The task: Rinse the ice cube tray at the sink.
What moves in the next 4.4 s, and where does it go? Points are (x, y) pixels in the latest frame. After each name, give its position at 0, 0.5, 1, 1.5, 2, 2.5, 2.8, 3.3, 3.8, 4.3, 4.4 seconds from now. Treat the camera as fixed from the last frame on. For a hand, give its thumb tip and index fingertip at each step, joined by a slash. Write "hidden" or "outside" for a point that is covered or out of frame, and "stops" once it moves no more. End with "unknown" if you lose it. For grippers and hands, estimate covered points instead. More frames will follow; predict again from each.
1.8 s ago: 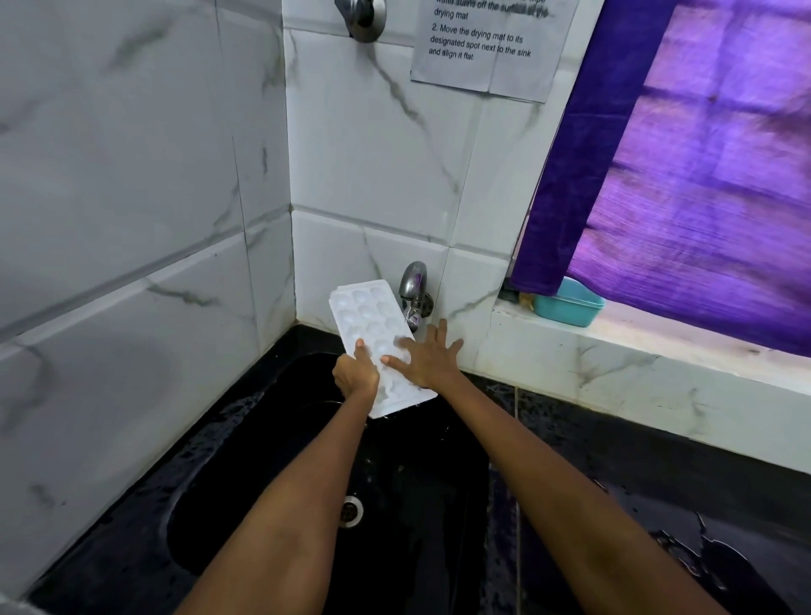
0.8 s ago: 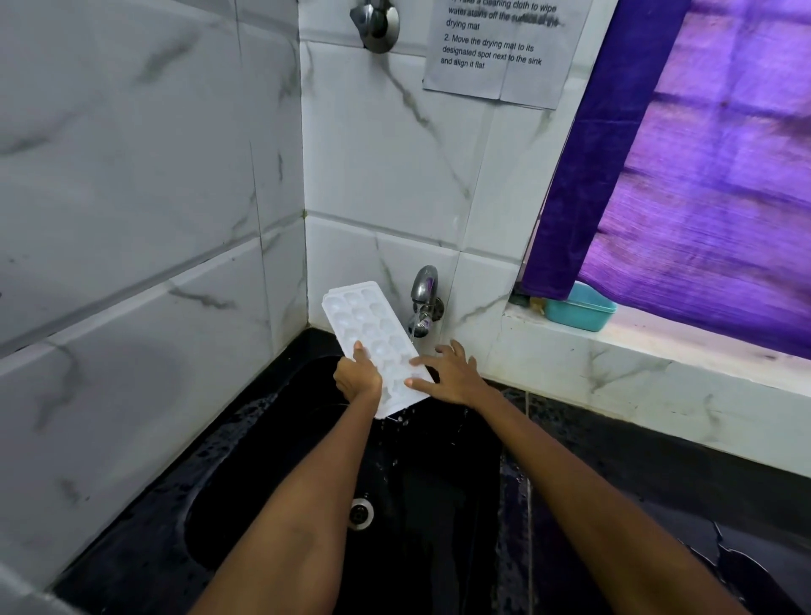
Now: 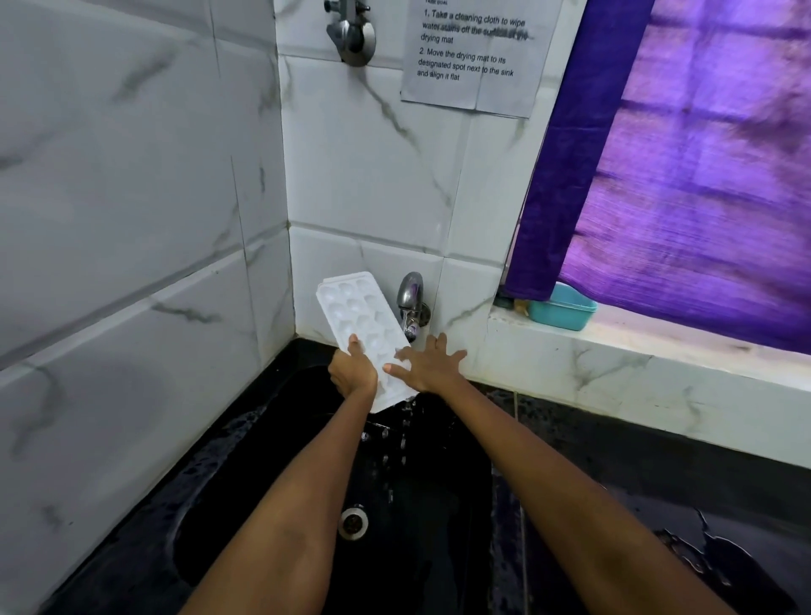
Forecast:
white ice cube tray: (365, 340) (353, 344) (350, 345) (395, 378) (392, 374) (340, 401) (365, 402) (382, 397) (386, 394) (388, 434) (388, 443)
left hand: (349, 334)/(353, 353) (337, 343)/(344, 360) (344, 351)/(350, 363) (388, 377)/(364, 398) (363, 350)/(339, 356) (286, 358)/(274, 385) (306, 371)/(308, 405) (297, 382)/(322, 409) (341, 391)/(355, 401) (363, 422)/(354, 426) (358, 416)/(356, 425)
right hand: (385, 369)/(398, 349) (392, 369)/(397, 359) (423, 344)/(434, 351) (422, 348)/(425, 348) (437, 337)/(429, 342) (398, 368)/(390, 373) (398, 359)/(388, 354) (415, 366)/(423, 359) (441, 373)/(432, 362) (390, 325)/(400, 334) (392, 327)/(403, 330)

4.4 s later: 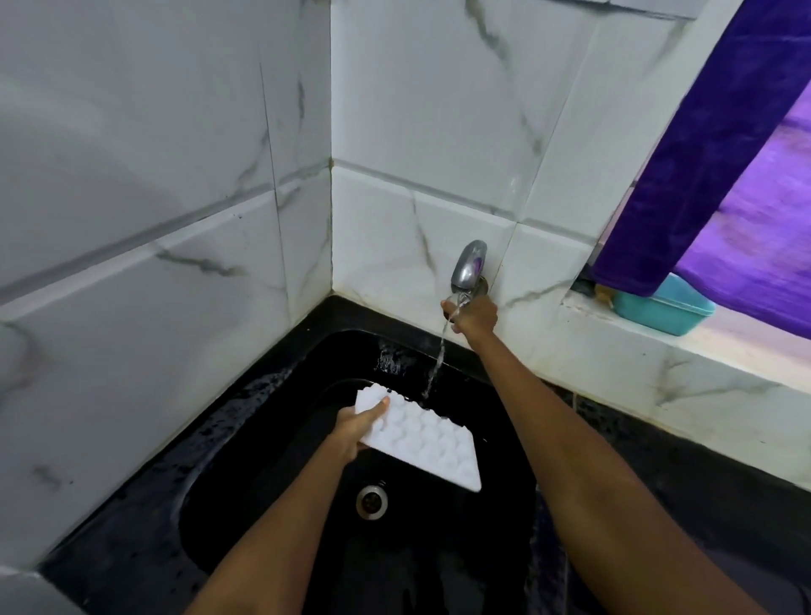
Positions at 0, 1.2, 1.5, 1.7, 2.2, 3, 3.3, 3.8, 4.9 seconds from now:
white ice cube tray: (419, 436) (455, 391) (396, 393) (389, 390) (436, 399) (433, 401) (428, 406) (399, 423) (417, 406)
left hand: (389, 401)/(385, 409) (391, 369)/(406, 386) (331, 378)/(345, 394) (300, 386)/(338, 406) (390, 411)/(385, 415) (421, 344)/(399, 350) (440, 349)/(421, 347) (378, 379)/(367, 381) (326, 418)/(332, 393)
right hand: (441, 304)/(454, 309) (404, 377)/(413, 356) (442, 377)/(464, 378) (432, 377)/(441, 362) (496, 373)/(500, 356) (438, 348)/(426, 346) (449, 299)/(451, 307) (466, 347)/(468, 361) (500, 419)/(493, 397)

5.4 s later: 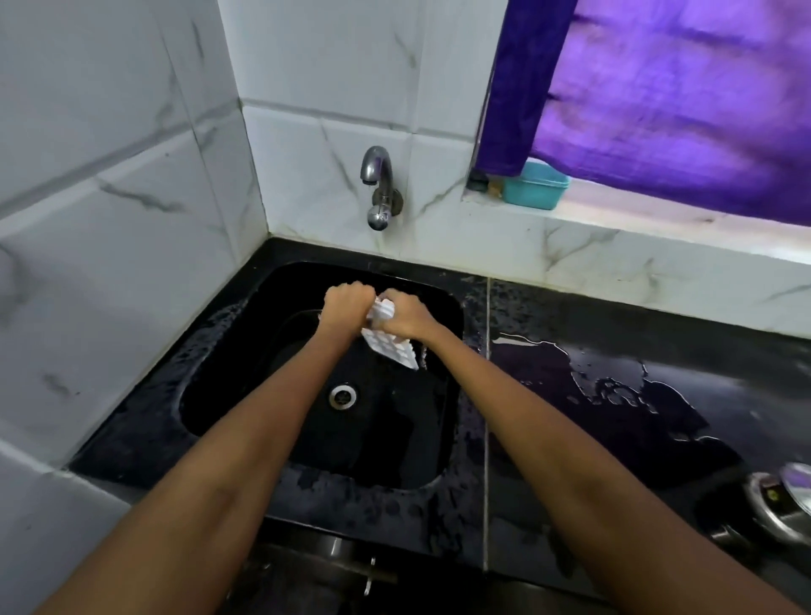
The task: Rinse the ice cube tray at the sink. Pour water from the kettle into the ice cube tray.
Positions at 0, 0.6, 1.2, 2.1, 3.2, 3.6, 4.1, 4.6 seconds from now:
white ice cube tray: (388, 337) (383, 286) (477, 364) (594, 450) stops
small steel kettle: (782, 505) (782, 505) (782, 505) (782, 505) (788, 493) (748, 461) (612, 396) (583, 392)
left hand: (363, 302)/(362, 294) (329, 305)/(313, 305) (426, 385)/(414, 382) (551, 457)/(510, 442) (560, 463)/(517, 441) (562, 461)/(515, 435) (518, 430)/(498, 427) (519, 428)/(497, 427)
right hand: (366, 323)/(376, 308) (451, 295)/(453, 287) (535, 384)/(544, 369) (757, 455)/(758, 455) outside (806, 464)/(804, 461) (650, 380)/(639, 372) (594, 373)/(590, 366)

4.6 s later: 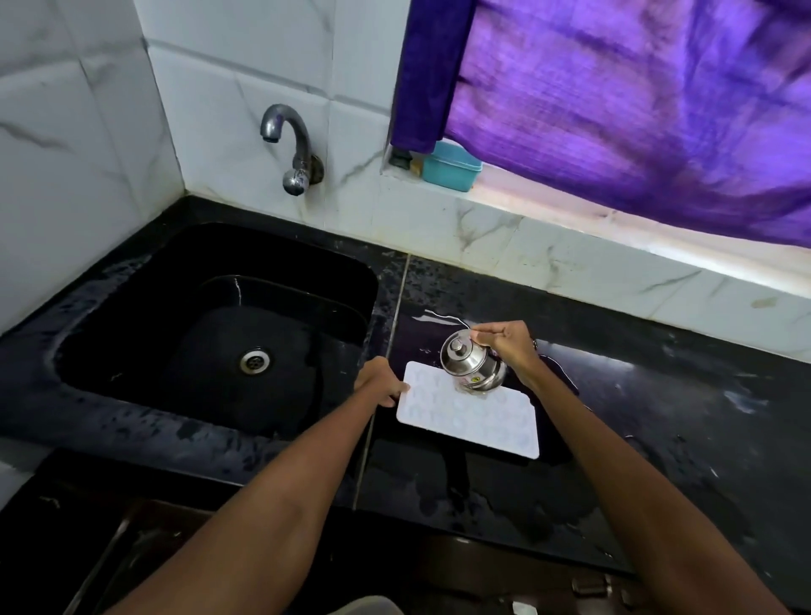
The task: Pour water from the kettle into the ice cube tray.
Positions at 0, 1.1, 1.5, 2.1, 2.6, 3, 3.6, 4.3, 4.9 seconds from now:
small steel kettle: (473, 360) (482, 352) (492, 365) (496, 370) (500, 360) (510, 372) (518, 376) (525, 366) (534, 383)
right hand: (475, 340)/(475, 334) (497, 327)/(493, 324) (493, 340)/(491, 336) (494, 343)/(492, 340) (515, 338)/(511, 332) (514, 344)/(511, 343) (520, 346)/(517, 346) (546, 345)/(539, 338) (538, 352)/(535, 351)

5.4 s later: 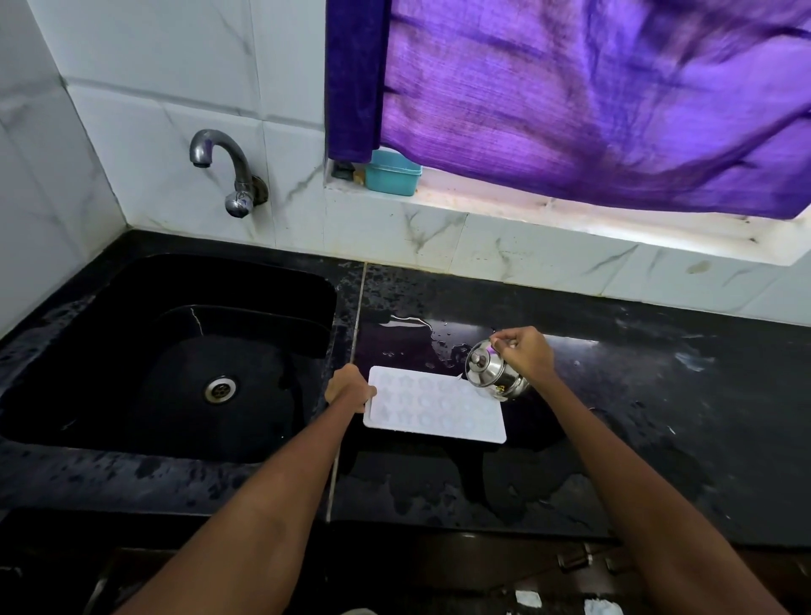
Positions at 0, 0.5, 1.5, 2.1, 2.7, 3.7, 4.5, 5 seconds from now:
small steel kettle: (497, 370) (505, 362) (516, 376) (528, 367) (531, 381) (541, 389) (543, 397) (539, 385)
right hand: (495, 340)/(491, 339) (513, 334)/(508, 332) (517, 346)/(515, 345) (535, 339)/(532, 337) (536, 350)/(533, 350) (546, 358)/(542, 358) (545, 366)/(541, 365) (550, 355)/(546, 353)

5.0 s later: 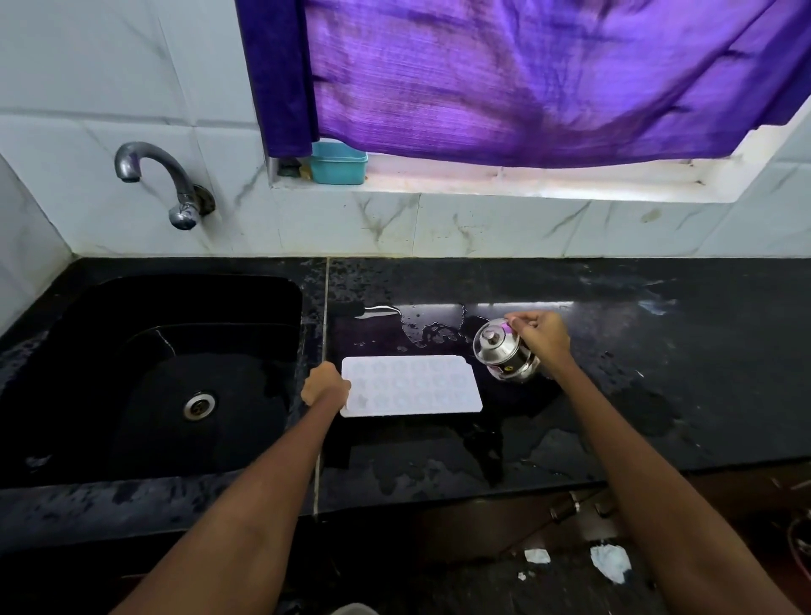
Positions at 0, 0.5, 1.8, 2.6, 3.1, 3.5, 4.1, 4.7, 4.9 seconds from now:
small steel kettle: (504, 350) (480, 357) (466, 348) (463, 355) (450, 346) (442, 353) (441, 352) (422, 346) (417, 351)
right hand: (510, 319)/(508, 318) (478, 326)/(472, 328) (464, 314)/(461, 316) (457, 323)/(450, 324) (449, 312)/(445, 315) (437, 322)/(429, 324) (435, 322)/(428, 325) (419, 312)/(415, 314) (411, 320)/(404, 321)

